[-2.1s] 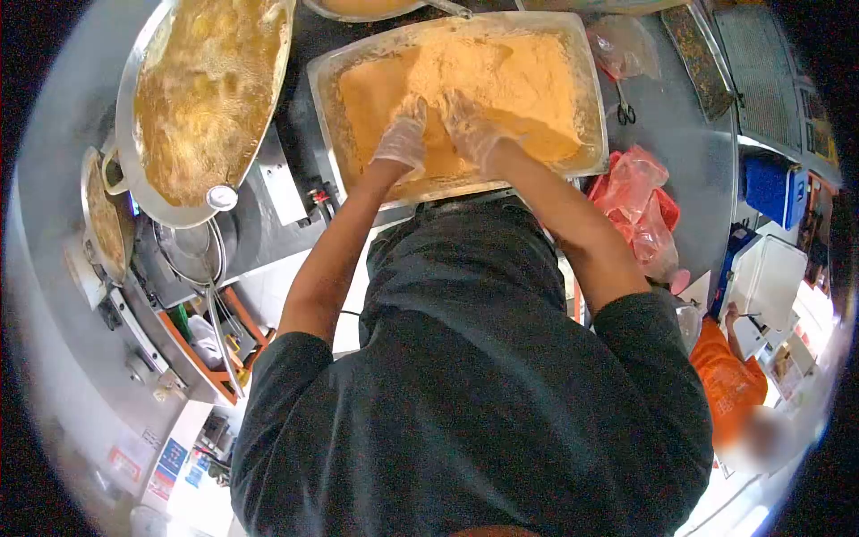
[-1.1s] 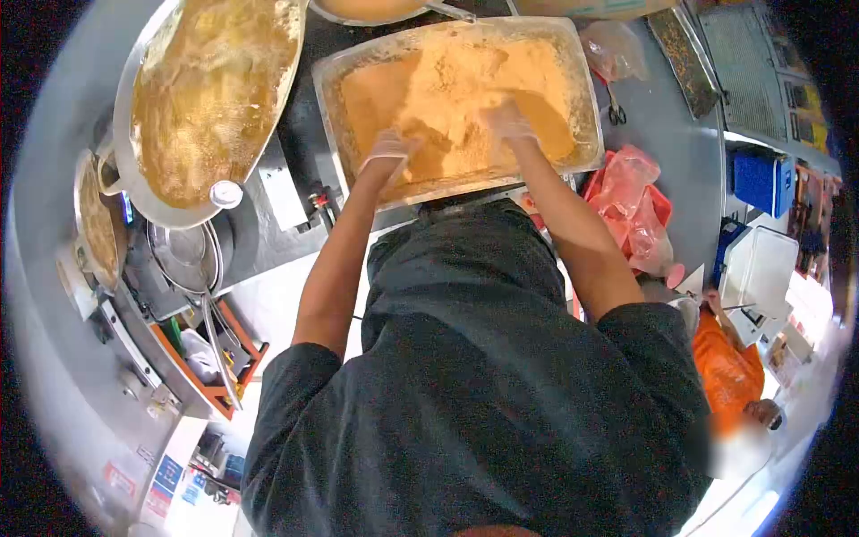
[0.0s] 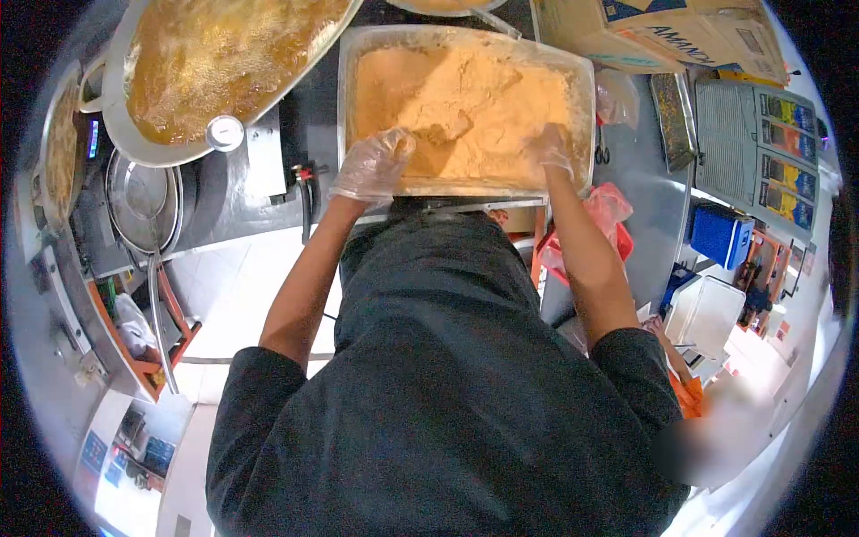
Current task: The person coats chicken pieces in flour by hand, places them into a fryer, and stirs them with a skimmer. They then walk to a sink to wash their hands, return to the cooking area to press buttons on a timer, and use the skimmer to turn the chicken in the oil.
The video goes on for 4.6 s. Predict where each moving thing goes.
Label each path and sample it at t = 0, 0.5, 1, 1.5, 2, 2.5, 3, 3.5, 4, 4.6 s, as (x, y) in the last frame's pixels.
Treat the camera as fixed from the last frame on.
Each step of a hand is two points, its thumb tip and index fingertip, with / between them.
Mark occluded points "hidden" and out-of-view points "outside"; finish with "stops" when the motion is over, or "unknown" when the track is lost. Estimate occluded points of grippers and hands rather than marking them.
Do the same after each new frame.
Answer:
flour-coated chicken piece: (440, 129) (440, 129) (463, 135) (497, 65) outside hidden hidden hidden hidden hidden
flour-coated chicken piece: hidden hidden hidden hidden hidden hidden hidden (435, 136) (410, 108) (457, 123)
left hand: (403, 152)/(406, 141) (405, 155)/(408, 143) (408, 165)/(410, 145) (396, 165)/(393, 153) (396, 162)/(391, 159) (395, 160)/(387, 156) (414, 105)/(406, 90) (438, 152)/(432, 135) (403, 134)/(405, 130) (462, 137)/(451, 117)
right hand: (531, 134)/(537, 128) (471, 132)/(459, 114) (474, 142)/(463, 127) (533, 50)/(530, 37) outside outside (511, 91)/(516, 92) (512, 138)/(516, 123) (528, 137)/(534, 131) (476, 141)/(461, 114)

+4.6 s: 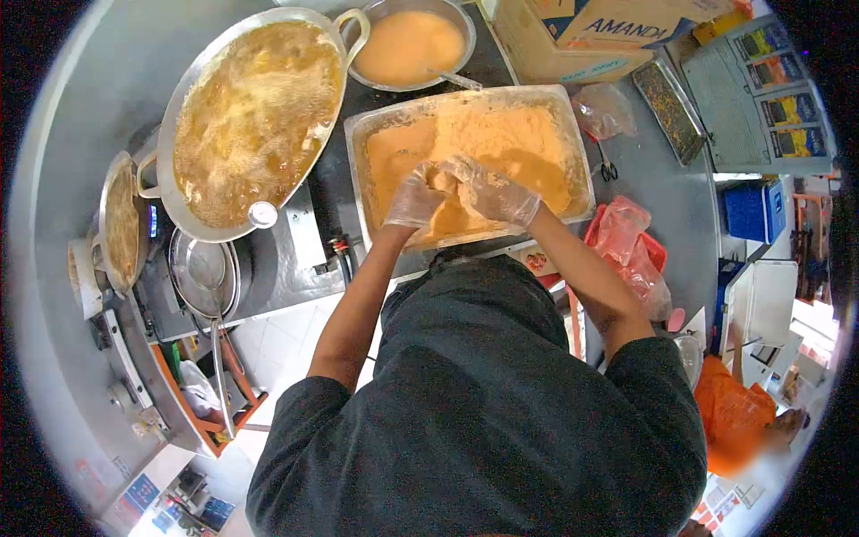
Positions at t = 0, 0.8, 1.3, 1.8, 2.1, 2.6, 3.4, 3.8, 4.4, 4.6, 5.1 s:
flour-coated chicken piece: (446, 179) (439, 128) (277, 114) hidden hidden hidden hidden hidden hidden hidden hidden
flour-coated chicken piece: hidden hidden hidden hidden hidden hidden (407, 182) (422, 198) (288, 135) (246, 136) hidden
left hand: (451, 189)/(440, 175) (403, 209)/(404, 202) (398, 209)/(398, 211) (412, 208)/(406, 204) (412, 154)/(385, 155) (430, 188)/(429, 177) (419, 194)/(412, 176) (407, 201)/(405, 187) (411, 207)/(409, 199) (409, 209)/(408, 202) (420, 199)/(417, 200)
right hand: (467, 190)/(448, 171) (446, 109)/(447, 81) (263, 94)/(257, 79) (433, 60)/(442, 63) (505, 138)/(515, 133) (493, 174)/(487, 158) (498, 183)/(507, 167) (441, 207)/(439, 199) (275, 142)/(285, 128) (249, 117)/(254, 109) (458, 184)/(457, 174)

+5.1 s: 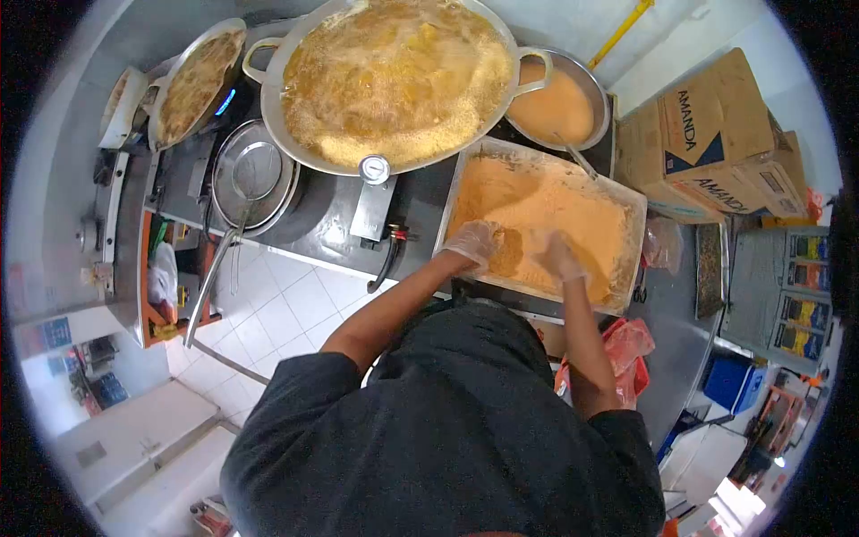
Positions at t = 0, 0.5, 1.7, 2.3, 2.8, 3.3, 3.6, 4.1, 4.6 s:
rectangular plastic tub of flour: (541, 224) (541, 224) (541, 224) (541, 224) (541, 224) (553, 233) (552, 232) (510, 352) (423, 402)
left hand: (502, 238)/(495, 237) (580, 251)/(564, 249) (480, 220)/(477, 210) (569, 204)/(576, 201) (530, 211)/(544, 221) (451, 215)/(444, 212) (456, 210)/(457, 213) (375, 316)/(384, 322) (333, 387)/(333, 384)
right hand: (533, 242)/(534, 233) (580, 226)/(576, 225) (660, 270)/(646, 254) (574, 220)/(579, 222) (605, 232)/(606, 235) (635, 275)/(643, 271) (636, 270)/(634, 272) (581, 416)/(581, 411) (492, 448)/(490, 449)

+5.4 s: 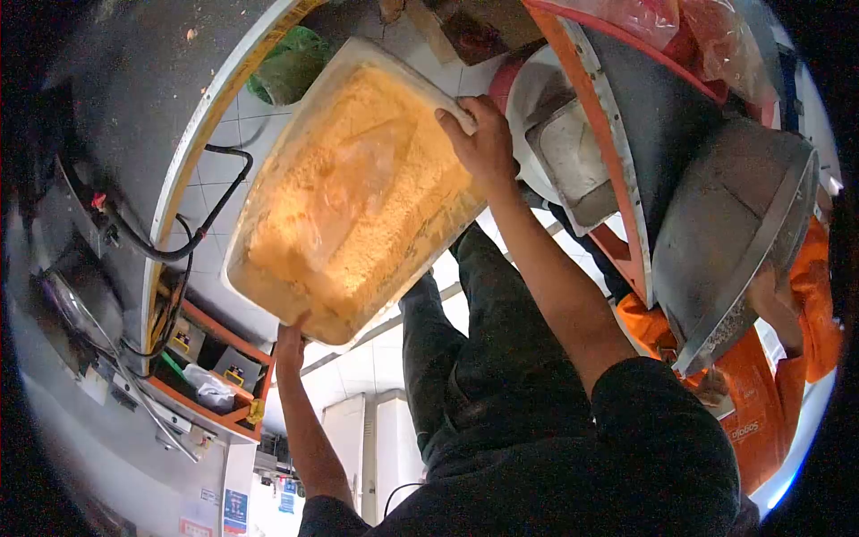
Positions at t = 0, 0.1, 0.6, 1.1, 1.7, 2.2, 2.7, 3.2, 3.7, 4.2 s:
rectangular plastic tub of flour: (352, 191) (351, 194) (360, 187) (357, 211) (351, 209) (360, 207) (360, 199) (398, 156) (436, 93) (506, 37)
small red meat scrap: (470, 30) (470, 30) (470, 30) (470, 30) (478, 45) (466, 59) (480, 199) (465, 200) (467, 187) (500, 159)
left hand: (302, 317)/(301, 308) (311, 318)/(308, 310) (321, 310)/(318, 300) (337, 335)/(330, 328) (338, 322)/(335, 315) (335, 314)/(330, 307) (327, 314)/(320, 303) (363, 280)/(363, 272) (400, 154)/(403, 153) (451, 88)/(437, 86)
right hand: (438, 115)/(457, 106) (427, 116)/(444, 107) (418, 103)/(431, 104) (496, 42)/(505, 45) (472, 42)/(481, 45) (469, 61)/(477, 64) (492, 201)/(476, 193) (469, 200)/(464, 193) (466, 180)/(461, 177) (508, 139)/(501, 132)

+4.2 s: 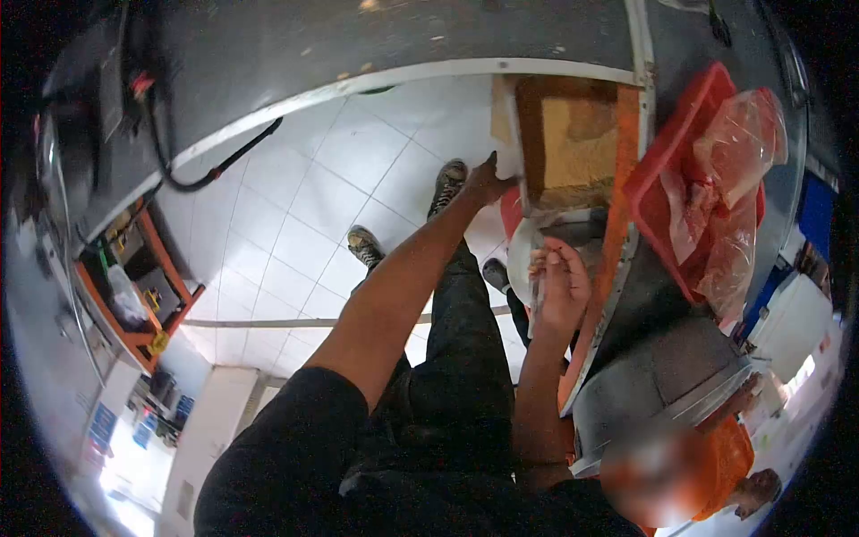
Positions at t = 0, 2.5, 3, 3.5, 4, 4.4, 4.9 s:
left hand: (509, 169)/(496, 158) (187, 406)/(189, 403) (178, 403)/(179, 401) (143, 406)/(144, 404) (132, 403)/(132, 401) (130, 388)/(130, 386) (129, 376)/(129, 373)
right hand: (553, 253)/(548, 242) (150, 368)/(151, 367) (139, 386)/(140, 385) (117, 375)/(116, 373) (115, 390)/(112, 384) (112, 383)/(112, 382) (120, 387)/(120, 385)

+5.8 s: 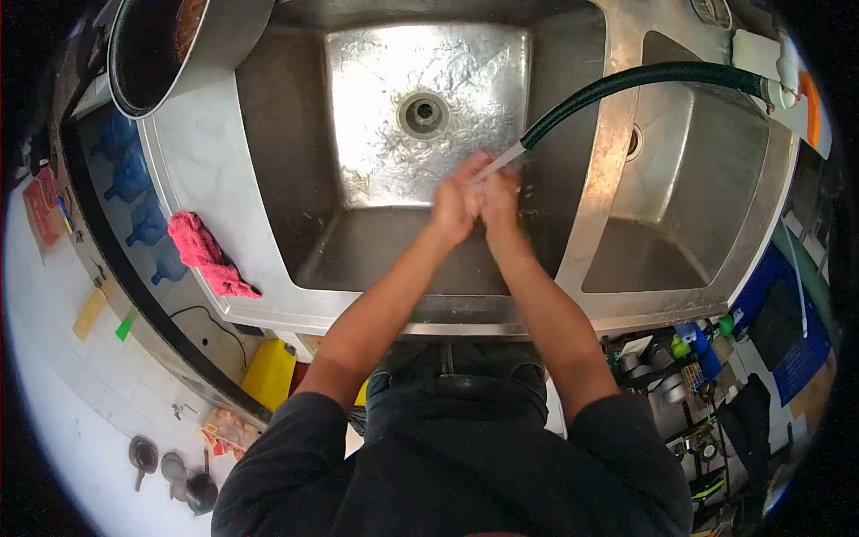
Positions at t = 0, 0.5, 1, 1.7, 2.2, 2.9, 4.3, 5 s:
left hand: (463, 164)/(480, 159) (476, 211)/(492, 177) (475, 214)/(482, 186) (483, 221)/(488, 190) (484, 216)/(488, 182) (487, 198)/(486, 169) (455, 140)/(473, 155) (489, 165)/(495, 166)
right hand: (481, 162)/(477, 161) (492, 146)/(473, 142) (482, 151)/(467, 154) (469, 177)/(471, 158) (475, 169)/(473, 151) (484, 142)/(477, 136) (459, 204)/(469, 174) (470, 214)/(471, 187)

